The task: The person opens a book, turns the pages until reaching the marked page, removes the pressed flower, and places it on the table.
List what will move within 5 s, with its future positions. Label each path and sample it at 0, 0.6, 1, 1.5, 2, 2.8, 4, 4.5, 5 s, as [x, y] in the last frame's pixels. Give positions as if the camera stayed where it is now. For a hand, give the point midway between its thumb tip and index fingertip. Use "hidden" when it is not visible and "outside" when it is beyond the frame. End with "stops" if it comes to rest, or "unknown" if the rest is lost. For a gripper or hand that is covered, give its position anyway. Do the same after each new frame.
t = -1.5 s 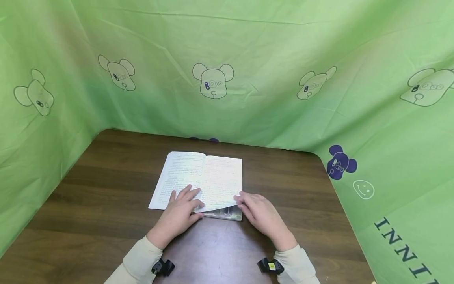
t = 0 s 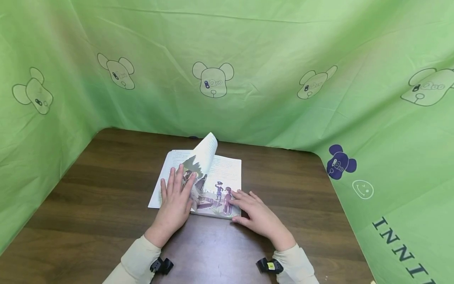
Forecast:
left hand: [205, 188] [207, 196] [206, 198] [214, 205] [216, 207] [204, 188] [206, 195] [207, 198] [211, 205]
right hand: [242, 210] [243, 211] [247, 214] [249, 210] [249, 203] [248, 204] [246, 212] [248, 213] [251, 216]

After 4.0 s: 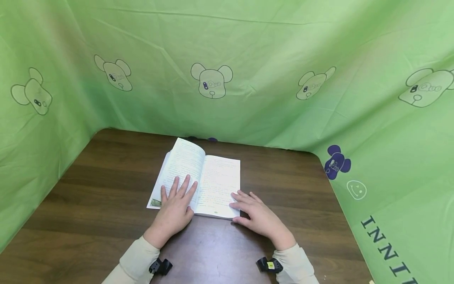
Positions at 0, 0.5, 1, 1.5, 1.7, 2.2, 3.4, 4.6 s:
left hand: [204, 195] [205, 198] [210, 205] [214, 211] [213, 210] [211, 204] [202, 187] [210, 202]
right hand: [244, 212] [246, 214] [249, 216] [248, 206] [248, 204] [253, 198] [244, 212] [246, 213]

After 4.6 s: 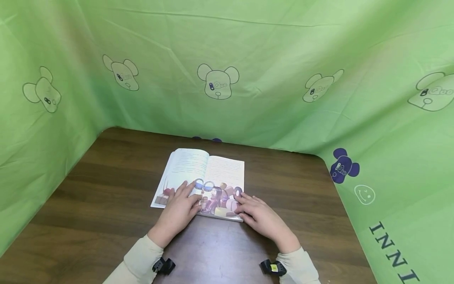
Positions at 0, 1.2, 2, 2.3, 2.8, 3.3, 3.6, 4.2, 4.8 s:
left hand: [214, 203] [219, 208] [213, 191] [207, 187] [207, 188] [210, 193] [210, 200] [213, 201] [217, 211]
right hand: [250, 214] [250, 203] [252, 201] [248, 207] unknown

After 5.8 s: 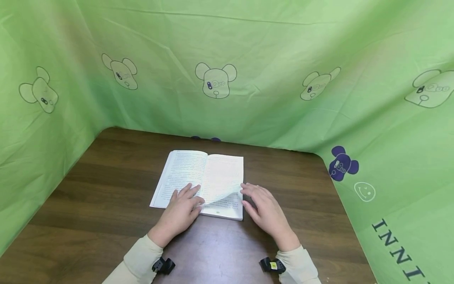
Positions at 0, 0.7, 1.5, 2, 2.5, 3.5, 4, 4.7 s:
left hand: [214, 205] [207, 187] [207, 189] [208, 193] [208, 197] [215, 210] [215, 209] [213, 201]
right hand: [253, 198] [247, 209] [246, 213] [246, 213] [247, 213] [249, 203] [249, 202] [253, 198]

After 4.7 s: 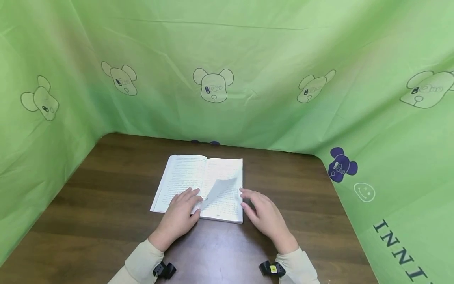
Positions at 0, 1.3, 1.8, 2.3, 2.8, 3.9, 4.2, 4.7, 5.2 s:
left hand: [213, 204] [208, 195] [207, 200] [209, 201] [213, 209] [216, 212] [214, 205] [208, 193] [206, 192]
right hand: [253, 201] [245, 216] [246, 216] [249, 217] [250, 214] [249, 205] [253, 201] [248, 205] [246, 214]

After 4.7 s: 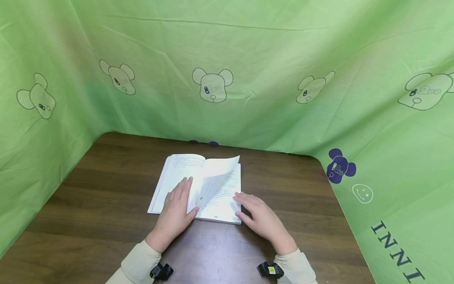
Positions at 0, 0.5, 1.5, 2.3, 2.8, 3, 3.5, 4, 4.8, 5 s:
left hand: [206, 194] [204, 193] [206, 197] [209, 204] [214, 212] [215, 215] [213, 211] [207, 194] [201, 191] [203, 193]
right hand: [247, 206] [244, 215] [247, 218] [250, 220] [249, 210] [248, 208] [252, 204] [246, 209] unknown

